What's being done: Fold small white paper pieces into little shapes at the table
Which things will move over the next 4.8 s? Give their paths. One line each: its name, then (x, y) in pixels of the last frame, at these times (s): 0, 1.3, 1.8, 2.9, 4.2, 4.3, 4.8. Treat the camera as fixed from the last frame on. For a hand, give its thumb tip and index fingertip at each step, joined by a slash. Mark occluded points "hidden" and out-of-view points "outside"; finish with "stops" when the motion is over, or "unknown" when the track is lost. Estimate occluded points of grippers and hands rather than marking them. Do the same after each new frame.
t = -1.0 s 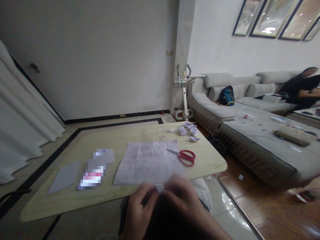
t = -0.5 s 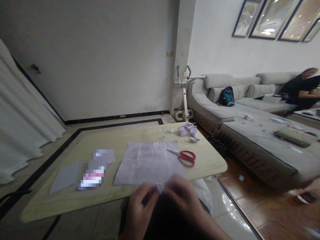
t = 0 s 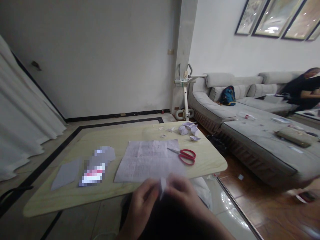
small folded white paper piece: (163, 186) (160, 188) (162, 186) (161, 184) (167, 181) (167, 180) (165, 183)
left hand: (159, 185)/(163, 190) (157, 190)/(158, 197) (158, 189)/(161, 192) (160, 188)/(164, 182) (163, 185)/(164, 183) (162, 184)/(164, 183) (166, 190)/(163, 189)
right hand: (165, 189)/(170, 192) (163, 187)/(165, 191) (164, 186)/(167, 190) (163, 188)/(163, 188) (166, 185)/(165, 186) stops

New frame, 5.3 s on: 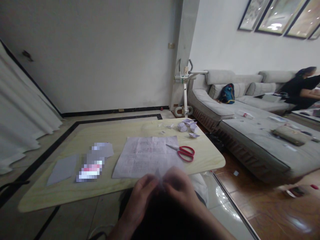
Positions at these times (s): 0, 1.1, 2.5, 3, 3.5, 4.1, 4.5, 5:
small folded white paper piece: (159, 178) (163, 182) (161, 178) (161, 177) (160, 180) (163, 180) (162, 178) (154, 181)
left hand: (159, 179)/(157, 185) (160, 179)/(164, 183) (158, 178)/(161, 185) (159, 180)/(163, 187) (158, 177)/(159, 187) (160, 178)/(162, 185) (159, 176)/(160, 179) (151, 175)/(153, 177)
right hand: (164, 184)/(166, 186) (165, 181)/(162, 183) (164, 178)/(167, 181) (163, 177)/(166, 182) (165, 180)/(161, 182) (165, 179)/(162, 181) (165, 178)/(162, 177) (194, 135)/(194, 131)

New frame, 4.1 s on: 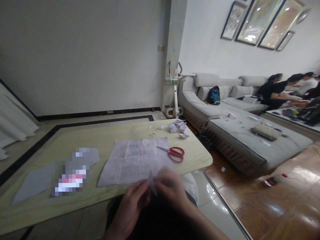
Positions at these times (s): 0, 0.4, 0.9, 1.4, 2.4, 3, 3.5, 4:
small folded white paper piece: (152, 183) (151, 182) (142, 186) (143, 178) (148, 172) (146, 174) (144, 181) (146, 184)
folded white paper shape: (183, 136) (183, 136) (184, 135) (183, 130) (152, 169) (149, 173) (151, 176) (149, 178)
left hand: (149, 182)/(151, 188) (148, 180)/(149, 182) (139, 180)/(141, 181) (141, 176)/(143, 176) (147, 171)/(151, 178) (145, 174)/(148, 177) (143, 174)/(144, 183) unknown
right hand: (154, 183)/(152, 184) (154, 181)/(152, 181) (183, 136)/(183, 132) (180, 136)/(181, 135) (153, 166)/(157, 167) (152, 174)/(153, 176) (155, 178)/(156, 181) (152, 181)/(153, 185)

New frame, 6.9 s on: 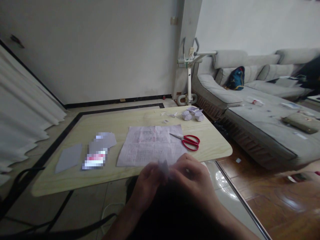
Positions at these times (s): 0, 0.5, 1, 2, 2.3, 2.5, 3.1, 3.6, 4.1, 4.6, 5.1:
small folded white paper piece: (162, 170) (164, 168) (163, 166) (164, 166) (164, 166) (165, 165) (164, 168) (165, 169) (164, 164) stops
folded white paper shape: (166, 168) (167, 166) (167, 165) (168, 164) (168, 163) (169, 162) (167, 166) (167, 168) (166, 162) (168, 163) (166, 161)
left hand: (165, 168)/(163, 176) (164, 166)/(165, 174) (161, 166)/(163, 171) (162, 165)/(163, 171) (161, 165)/(163, 168) (162, 165)/(165, 170) (162, 166)/(164, 172) (163, 168)/(166, 172) (161, 165)/(164, 169) (162, 166)/(165, 169) (162, 165)/(160, 159)
right hand: (170, 169)/(172, 177) (172, 167)/(174, 174) (172, 166)/(172, 171) (172, 165)/(170, 168) (173, 165)/(172, 168) (172, 164)/(172, 167) (170, 169)/(170, 171) (170, 170)/(170, 171) (169, 167)/(168, 168) stops

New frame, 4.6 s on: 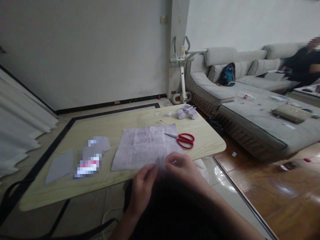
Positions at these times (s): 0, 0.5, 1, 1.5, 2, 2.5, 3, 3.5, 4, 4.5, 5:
left hand: (157, 166)/(160, 169) (157, 166)/(155, 159) (161, 171)/(160, 157) (153, 163)/(153, 157) (160, 172)/(164, 161) (156, 171)/(162, 166) (157, 170)/(161, 168) (157, 169)/(162, 169) (158, 169)/(162, 170) (149, 164)/(156, 160) (157, 169)/(158, 178)
right hand: (166, 165)/(165, 167) (163, 166)/(164, 166) (163, 163)/(163, 163) (164, 168)/(161, 165) (170, 170)/(162, 165) (169, 171)/(161, 165) (169, 172)/(162, 164) (167, 170)/(160, 165) (164, 167)/(160, 164) (168, 163)/(160, 158) (170, 164)/(161, 159)

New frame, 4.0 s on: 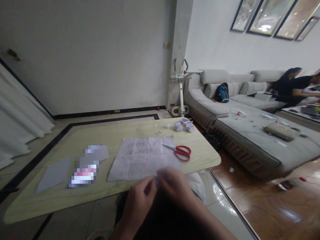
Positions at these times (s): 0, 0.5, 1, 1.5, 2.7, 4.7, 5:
small folded white paper piece: (158, 180) (156, 177) (159, 176) (158, 176) (189, 136) (191, 135) (191, 135)
folded white paper shape: (158, 179) (158, 177) (160, 176) (160, 176) (189, 136) (191, 135) (191, 135)
flat white paper square: (54, 175) (54, 175) (54, 175) (54, 175) (54, 175) (60, 171) (58, 171)
left hand: (155, 181)/(159, 182) (147, 175)/(153, 172) (154, 180)/(154, 191) (152, 180)/(153, 188) (149, 175)/(151, 184) (59, 179)/(57, 174) unknown
right hand: (161, 178)/(157, 176) (165, 174)/(158, 169) (168, 176)/(158, 169) (167, 178)/(158, 171) (186, 138)/(186, 133) unknown

